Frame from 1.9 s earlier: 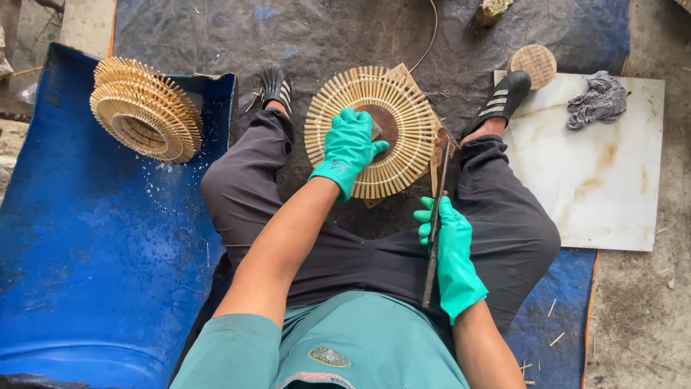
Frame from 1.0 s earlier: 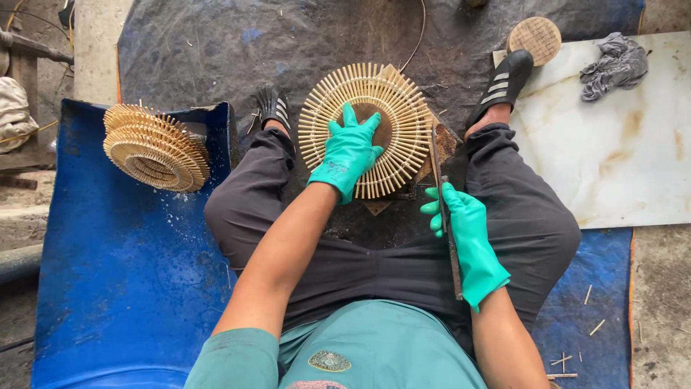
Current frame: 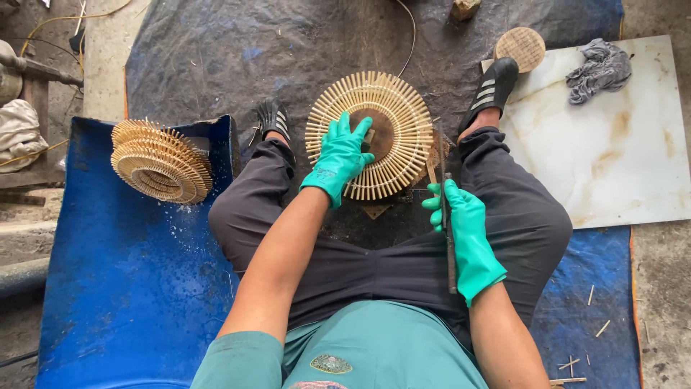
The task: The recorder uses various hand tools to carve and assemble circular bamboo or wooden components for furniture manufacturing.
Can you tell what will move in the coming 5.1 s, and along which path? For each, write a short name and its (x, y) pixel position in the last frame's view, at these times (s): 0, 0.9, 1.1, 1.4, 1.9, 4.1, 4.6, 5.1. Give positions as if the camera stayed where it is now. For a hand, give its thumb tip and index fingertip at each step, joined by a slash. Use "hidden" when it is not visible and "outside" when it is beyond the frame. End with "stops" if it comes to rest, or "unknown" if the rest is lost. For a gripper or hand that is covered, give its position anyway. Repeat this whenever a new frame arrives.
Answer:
bamboo spoked ring: (369, 135) (360, 144) (358, 154) (352, 149) (440, 88) hidden (594, 202) (594, 202)
bamboo spoked ring: (157, 175) (157, 175) (157, 175) (157, 175) hidden (158, 240) (299, 169) (404, 174)
long dark metal blade: (446, 211) (469, 187) (471, 131) (422, 125) (502, 148) hidden (450, 236) (495, 184)
round wooden turntable jig: (369, 134) (402, 152) stops
left hand: (370, 160)/(366, 118) (329, 172)/(314, 164) (331, 177)/(329, 172) (333, 172)/(331, 165) (359, 134)/(356, 124) (149, 279)/(143, 273) (235, 232)/(230, 216) (361, 219)/(381, 201)
right hand: (449, 182)/(432, 188) (466, 178)/(444, 180) (428, 139)/(427, 138) (390, 129)/(398, 124) (516, 130)/(482, 128) unknown

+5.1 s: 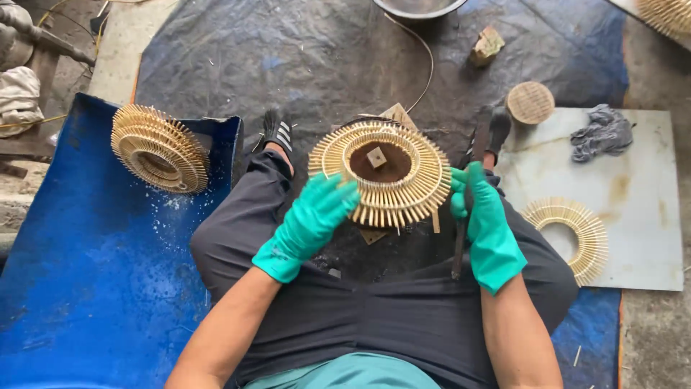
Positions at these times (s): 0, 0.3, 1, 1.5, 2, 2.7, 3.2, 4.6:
bamboo spoked ring: (380, 172) (369, 149) (355, 98) (357, 120) (385, 140) (357, 113) (372, 127) (373, 132)
long dark metal blade: (469, 194) (446, 171) (443, 228) (406, 253) (413, 264) (404, 263) (410, 256) (413, 258)
left hand: (333, 207)/(352, 192) (335, 209)/(335, 176) (294, 139)/(286, 121) (297, 157)/(288, 137) (315, 173)/(301, 138) (299, 160)/(289, 137) (314, 180)/(301, 150) (311, 188)/(300, 160)
right hand: (470, 170)/(458, 183) (427, 165)/(429, 170) (444, 203)/(440, 174) (399, 234)/(388, 210) (404, 240)/(389, 211) (394, 243)/(381, 214) (403, 240)/(388, 212) (406, 240)/(387, 214)

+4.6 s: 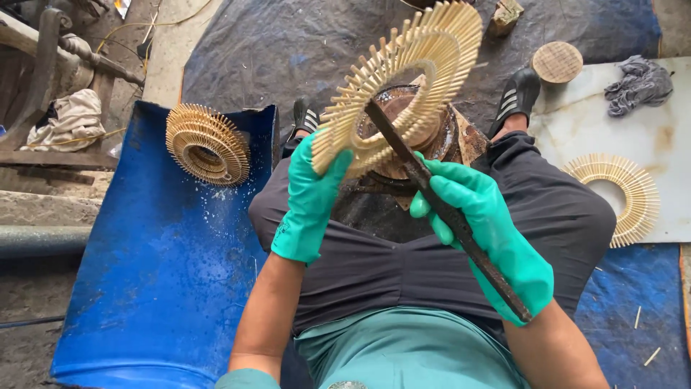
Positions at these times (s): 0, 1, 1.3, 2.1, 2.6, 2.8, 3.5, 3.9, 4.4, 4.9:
bamboo spoked ring: (397, 92) (401, 102) (379, 94) (387, 103) (392, 106) (390, 105) (389, 154) (384, 139) (389, 135) (388, 130)
long dark metal blade: (444, 209) (439, 217) (442, 204) (443, 216) (445, 229) (446, 228) (459, 165) (439, 110) stops
left hand: (346, 154)/(335, 130) (344, 148)/(333, 124) (334, 145)/(321, 127) (340, 148)/(331, 133) (340, 146)/(331, 130) (338, 145)/(330, 129) (371, 194)/(377, 177) (348, 164)/(328, 145) (347, 155)/(338, 150) (401, 151)/(398, 119)
right hand: (435, 182)/(415, 168) (428, 191)/(414, 175) (436, 179)/(425, 164) (433, 186)/(421, 171) (427, 202)/(414, 186) (428, 200)/(415, 182) (461, 166)/(456, 167) (458, 130)/(457, 137) (426, 132)/(434, 132) (425, 129)/(436, 132)

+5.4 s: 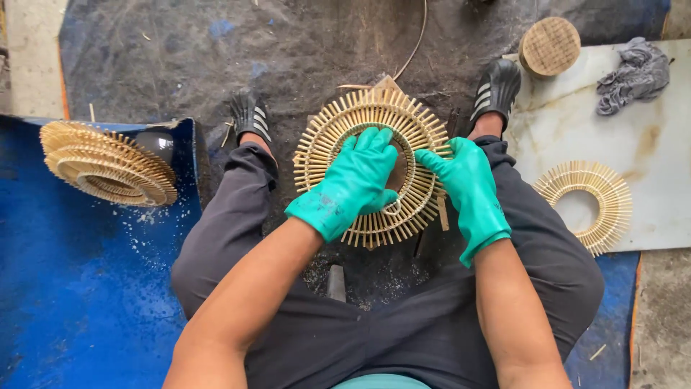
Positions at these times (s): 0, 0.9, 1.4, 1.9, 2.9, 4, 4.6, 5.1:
bamboo spoked ring: (373, 168) (369, 176) (370, 185) (357, 170) (361, 175) (349, 162) stops
long dark metal blade: (437, 133) (437, 133) (437, 133) (437, 133) (437, 133) (444, 176) (444, 276) (459, 288)
round wooden turntable jig: (389, 169) (365, 179) (374, 192) (357, 174) (366, 181) (350, 163) stops
left hand: (389, 198)/(383, 155) (306, 181)/(308, 170) (357, 155)/(340, 159) (290, 156)/(283, 144) (330, 183)/(325, 154) (367, 200)/(325, 145) (366, 191)/(329, 146) (363, 192)/(328, 142)
right hand: (418, 154)/(431, 153) (474, 162)/(475, 170) (366, 146)/(393, 151) (469, 157)/(469, 165) (378, 142)/(401, 153) (432, 180)/(445, 180) (446, 246)/(440, 219) (455, 257)/(444, 234)

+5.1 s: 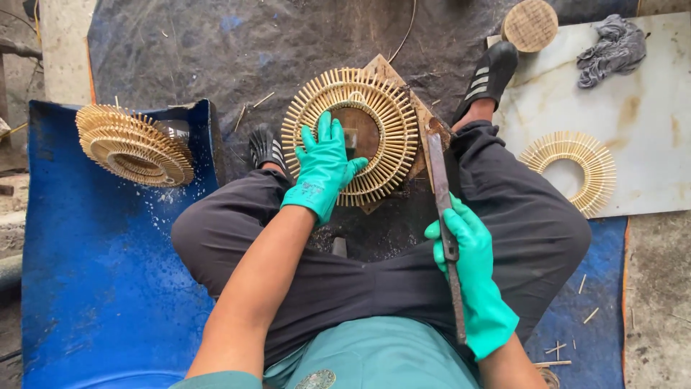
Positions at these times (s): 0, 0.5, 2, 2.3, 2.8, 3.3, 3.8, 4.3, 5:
long dark metal blade: (447, 236) (455, 236) (448, 250) (450, 252) (450, 257) (446, 249) (450, 248) (449, 240) (437, 239)
left hand: (365, 165)/(333, 121) (364, 170)/(337, 122) (372, 175)/(336, 135) (371, 177)/(336, 135) (376, 171)/(335, 136) (373, 174)/(336, 134) (361, 177)/(347, 124) (374, 172)/(359, 119) (379, 167)/(363, 116)
right hand: (446, 213)/(438, 197) (452, 215)/(443, 200) (449, 226)/(440, 212) (446, 222)/(435, 211) (452, 227)/(441, 211) (445, 224)/(437, 209) (444, 222)/(438, 207) (442, 211)/(438, 195) (429, 212)/(424, 194)

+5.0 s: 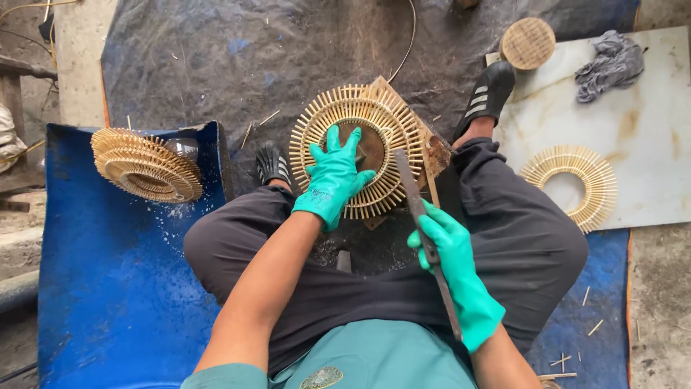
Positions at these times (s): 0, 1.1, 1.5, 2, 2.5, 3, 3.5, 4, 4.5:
bamboo spoked ring: (356, 151) (366, 153) (366, 154) stops
long dark metal blade: (428, 243) (447, 246) (447, 253) (448, 240) (446, 240) (455, 252) (450, 257) (447, 262) (442, 260)
round wooden turntable jig: (360, 151) (367, 153) stops
right hand: (422, 219)/(417, 202) (449, 224)/(445, 208) (446, 229)/(442, 214) (448, 217)/(445, 199) (440, 219)/(433, 202) (454, 226)/(447, 210) (456, 232)/(453, 215) (456, 237)/(449, 225) (447, 236)/(440, 224)

